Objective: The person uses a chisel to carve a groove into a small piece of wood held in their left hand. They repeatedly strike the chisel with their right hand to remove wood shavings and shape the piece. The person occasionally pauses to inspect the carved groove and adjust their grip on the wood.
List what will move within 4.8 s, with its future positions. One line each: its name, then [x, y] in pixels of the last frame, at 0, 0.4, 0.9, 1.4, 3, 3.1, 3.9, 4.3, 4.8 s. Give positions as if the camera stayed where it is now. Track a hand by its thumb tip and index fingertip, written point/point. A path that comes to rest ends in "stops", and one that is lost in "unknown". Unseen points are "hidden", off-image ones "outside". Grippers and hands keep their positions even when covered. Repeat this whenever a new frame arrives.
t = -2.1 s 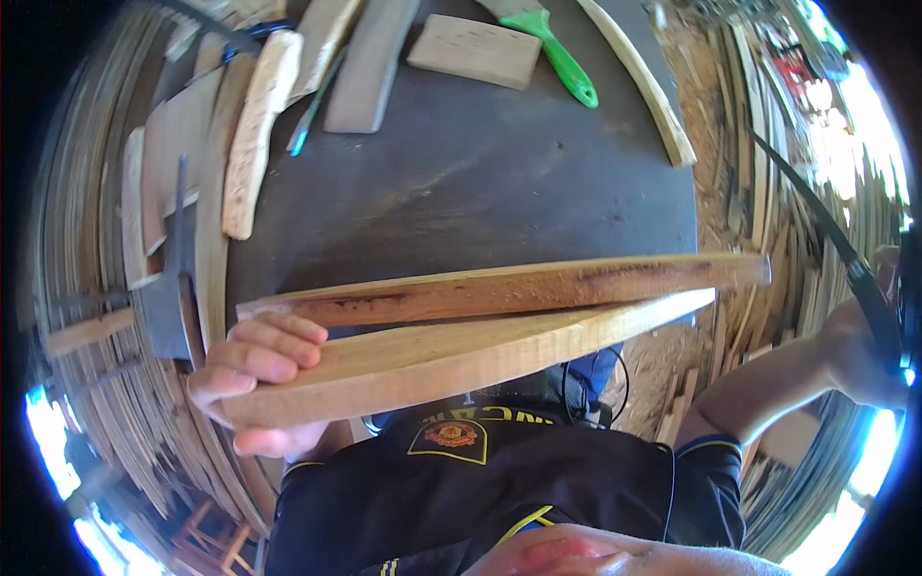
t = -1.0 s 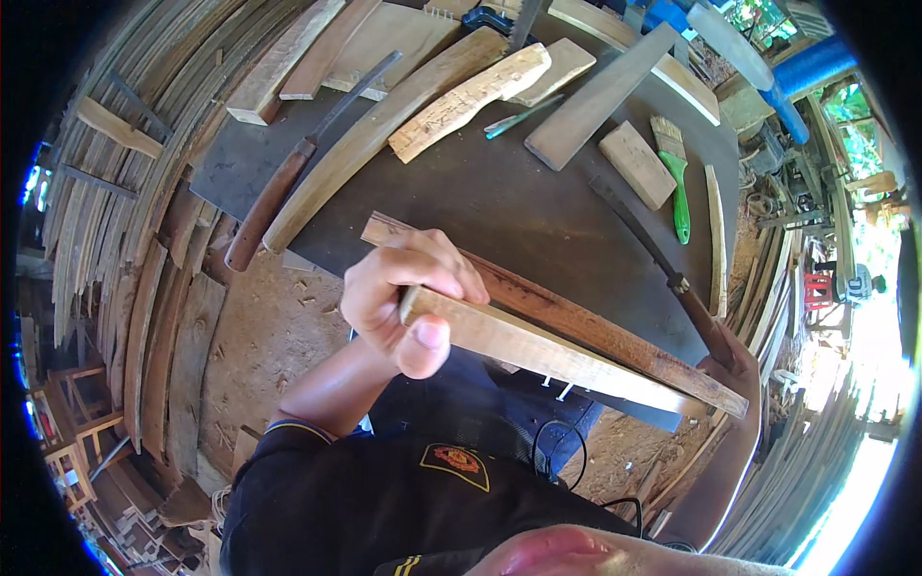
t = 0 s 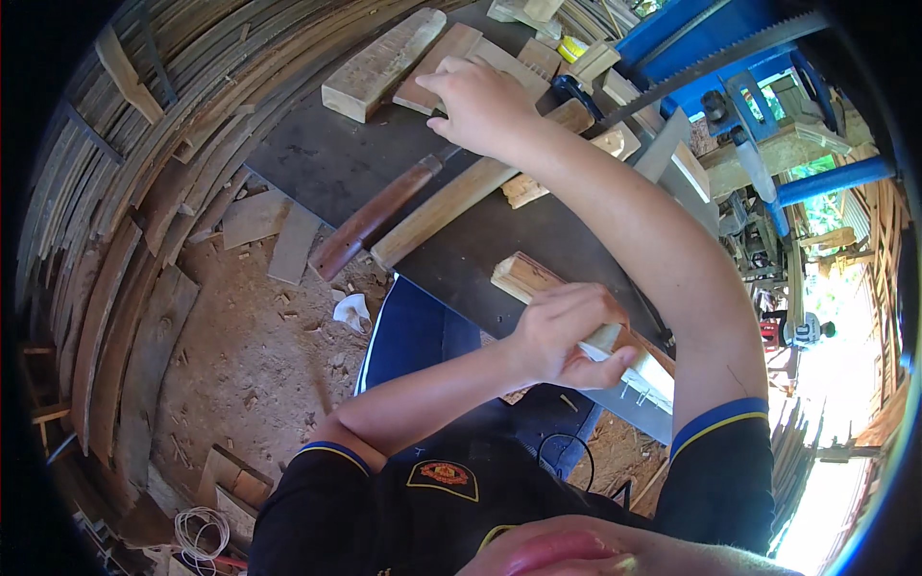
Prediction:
pale wooden plank with nails: [641, 372] [648, 376] [676, 378] [619, 451] [636, 388] [636, 389] [615, 386] [616, 396] [642, 406]
dark-streaked wooden plank: [536, 279] [536, 279] [536, 279] [515, 365] [556, 333] [558, 334] [511, 320] [509, 328] [502, 302]
thin reddish wooden wedge: [432, 69] [553, 47] [725, 373] [706, 446] [636, 382] [627, 386] [750, 461] [751, 458] [722, 437]
left hand: [632, 350]/[619, 323] [632, 359]/[619, 330] [631, 343]/[629, 302] [574, 562]/[621, 484] [566, 330]/[550, 299] [564, 332]/[545, 300] [560, 350]/[561, 334] [560, 359]/[576, 352] [616, 370]/[637, 358]
right hand: [435, 113]/[426, 80] [609, 52]/[606, 42] [773, 416]/[775, 382] [736, 482]/[713, 474] [605, 375]/[624, 351] [596, 377]/[615, 357] [756, 487]/[767, 459] [753, 478]/[768, 439] [729, 454]/[733, 436]

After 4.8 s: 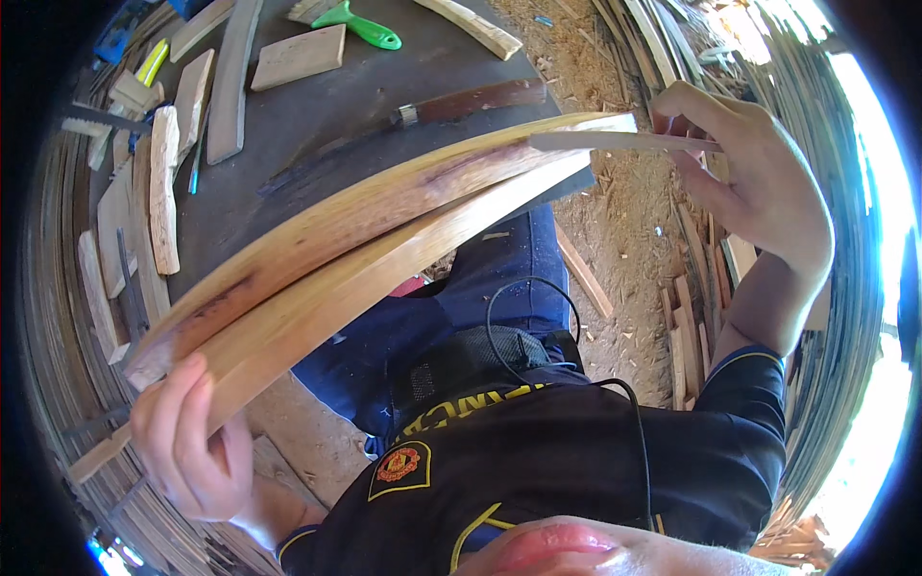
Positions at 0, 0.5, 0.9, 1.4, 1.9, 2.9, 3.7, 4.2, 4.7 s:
pale wooden plank with nails: [396, 262] [348, 266] [339, 301] [349, 292] [390, 242] [383, 342] [347, 291] [329, 245] [329, 245]
dark-streaked wooden plank: [367, 209] [350, 221] [347, 245] [359, 253] [379, 206] [291, 344] [305, 115] [313, 101] [322, 80]
thin reddish wooden wedge: [634, 141] [767, 175] [734, 236] [702, 192] [775, 154] [383, 81] stops
short rough notched wood block: [164, 189] [164, 189] [164, 189] [164, 189] [164, 189] [164, 189] [164, 189] [164, 189] [161, 157]
left hand: [213, 377]/[192, 370] [161, 406]/[131, 392] [174, 447]/[147, 453] [251, 434]/[171, 410] [253, 345]/[192, 317] [325, 438]/[274, 441] [311, 407]/[276, 407] [189, 338]/[160, 345] [184, 188]/[163, 203]
right hand: [695, 144]/[671, 115] [820, 232]/[825, 196] [775, 295]/[734, 231] [670, 198]/[650, 185] [747, 129]/[739, 156] [295, 343]/[275, 294] [255, 171]/[276, 66] [301, 130]/[325, 50] [309, 116]/[337, 42]

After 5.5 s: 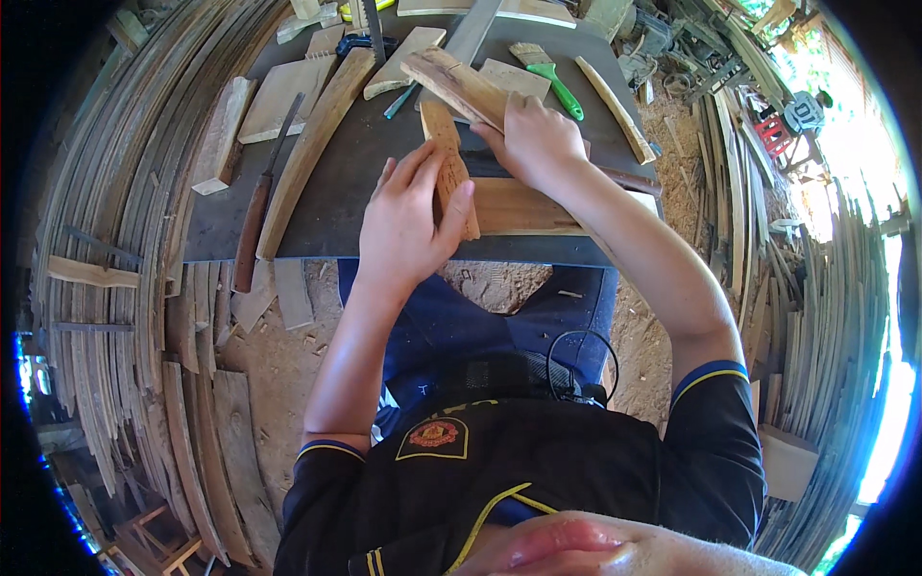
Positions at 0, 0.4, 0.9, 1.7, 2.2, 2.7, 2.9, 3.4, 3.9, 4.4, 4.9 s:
pale wooden plank with nails: [521, 209] [521, 209] [521, 209] [521, 209] [521, 209] [521, 209] [468, 221] [606, 231] [641, 255] [650, 254] [678, 203]
dark-streaked wooden plank: [504, 112] [484, 131] [489, 144] [485, 139] [568, 187] [558, 188] [556, 195] [462, 168] [460, 202] [461, 198] [490, 135]
short rough notched wood block: [448, 166] [455, 191] [452, 179] [437, 189] [431, 180] [424, 171] [425, 185] [422, 107] [436, 149] [442, 142] [465, 74]
left hand: [465, 182]/[443, 150] [445, 187]/[442, 166] [411, 184]/[428, 163] [457, 195]/[418, 152] [457, 134]/[417, 159] [423, 156]/[392, 113] [438, 185]/[395, 128] [415, 186]/[361, 157] [425, 240]/[362, 177] [435, 232]/[386, 161] [461, 162]/[425, 103]
right hand: [472, 129]/[519, 110] [467, 161]/[507, 113] [479, 228]/[462, 144] [467, 229]/[442, 139] [450, 234]/[486, 106] [453, 224]/[471, 125] [463, 218]/[479, 122] [462, 206]/[464, 119] [480, 248]/[481, 174] [497, 238]/[491, 172] [521, 172]/[513, 107]

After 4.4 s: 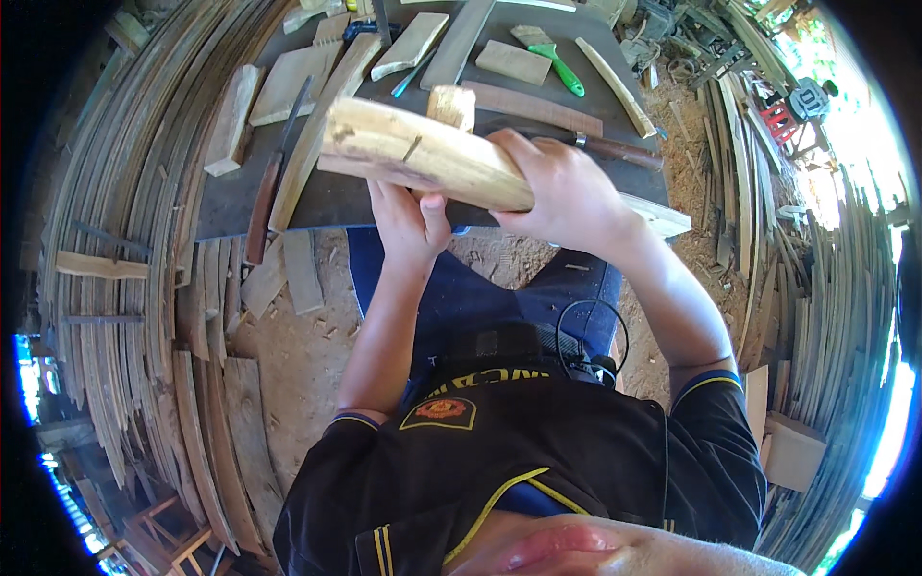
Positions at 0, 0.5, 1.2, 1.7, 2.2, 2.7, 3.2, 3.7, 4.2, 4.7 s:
pale wooden plank with nails: [653, 216] [678, 169] [693, 182] [698, 183] [567, 118] [537, 92] [595, 120] [654, 156] [657, 153] [661, 149]
dark-streaked wooden plank: [468, 166] [506, 104] [485, 117] [479, 122] [485, 125] [472, 119] [492, 129] [643, 179] [508, 128] [638, 169]
short rough notched wood block: [449, 109] [467, 49] [447, 150] [449, 149] [457, 149] [467, 149] [468, 151] [493, 61] [505, 70] [502, 72]
left hand: [443, 196]/[395, 133] [467, 130]/[432, 79] [469, 190]/[421, 111] [468, 181]/[421, 114] [469, 177]/[427, 118] [470, 178]/[432, 118] [477, 177]/[455, 123] [475, 175]/[456, 127] [482, 171]/[464, 134] [475, 174]/[460, 134]
right hand: [504, 204]/[497, 139] [526, 143]/[516, 80] [523, 162]/[514, 82] [511, 158]/[500, 75] unknown

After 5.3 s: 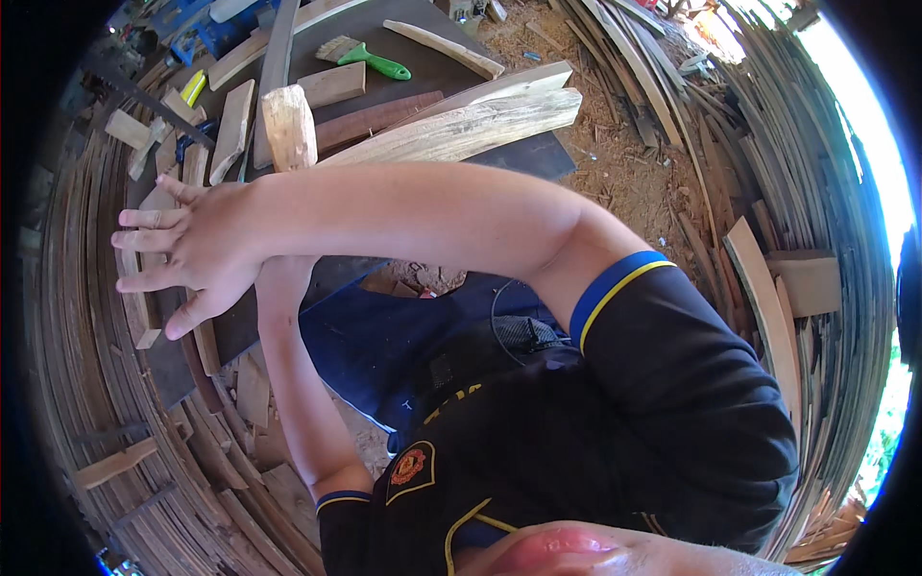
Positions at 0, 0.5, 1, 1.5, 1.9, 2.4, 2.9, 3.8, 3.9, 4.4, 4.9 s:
pale wooden plank with nails: [468, 102] [449, 125] [436, 148] [444, 141] [420, 155] [415, 165] [416, 154] [371, 166] [372, 163] [327, 98] [333, 184]
dark-streaked wooden plank: [468, 132] [498, 140] [426, 302] [476, 275] [499, 274] [568, 206] [378, 32] [392, 61] stops
short rough notched wood block: [291, 130] [298, 139] [291, 174] [335, 194] [367, 236] [329, 304] [329, 304] [329, 304] [329, 304] [303, 284] [316, 265]
left hand: [321, 234]/[301, 209] [320, 247]/[299, 215] [342, 231]/[298, 215] [317, 241]/[279, 220] [310, 230]/[278, 204] [230, 285]/[218, 251] [340, 196]/[310, 176] [315, 215]/[262, 169] [324, 215]/[276, 161] [293, 182]/[241, 144] [281, 280]/[249, 247]
right hand: [176, 339]/[123, 287] [172, 370]/[110, 309] [456, 293]/[435, 284] [497, 289]/[471, 245] [536, 281]/[510, 243] [651, 228]/[635, 166] [436, 56]/[431, 18] [454, 155]/[424, 104] [456, 156]/[427, 102] [368, 317]/[322, 294] [382, 186]/[366, 163]

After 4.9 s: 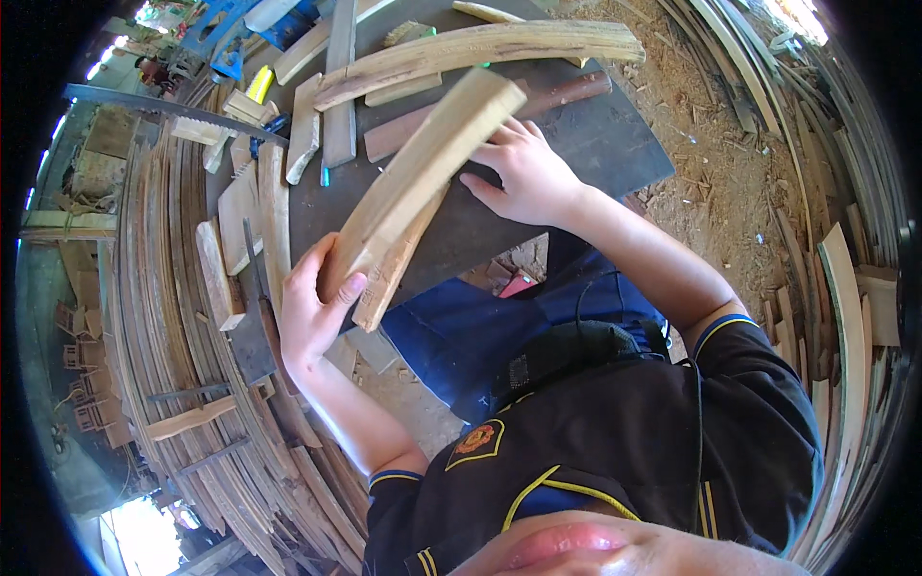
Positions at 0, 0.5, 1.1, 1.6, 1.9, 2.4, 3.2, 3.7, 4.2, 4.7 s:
pale wooden plank with nails: [418, 176] [341, 160] [350, 224] [378, 191] [430, 87] [408, 83] [398, 60] [420, 46] [432, 41] [481, 44]
long knife with wooden handle and metal ferrule: [545, 99] [541, 99] [507, 111] [547, 164] [555, 165] [553, 165] [565, 143] [558, 54] outside [610, 79]
short rough notched wood block: [401, 256] [383, 268] stops
left hand: [364, 274]/[333, 235] [311, 289]/[336, 249] [308, 248]/[394, 227] [327, 197]/[418, 192] [400, 66]/[452, 70] [362, 100]/[399, 114] [383, 129]/[344, 109] [416, 99]/[373, 69] [425, 89]/[385, 56] [468, 98]/[424, 56]
right hand: [472, 176]/[454, 152] [480, 167]/[458, 137] [529, 131]/[523, 85] [600, 176]/[605, 146] [588, 184]/[602, 154] [591, 187]/[585, 150] [603, 168]/[598, 136] [582, 111]/[577, 73] [609, 43]/[609, 17] [614, 122]/[616, 88]

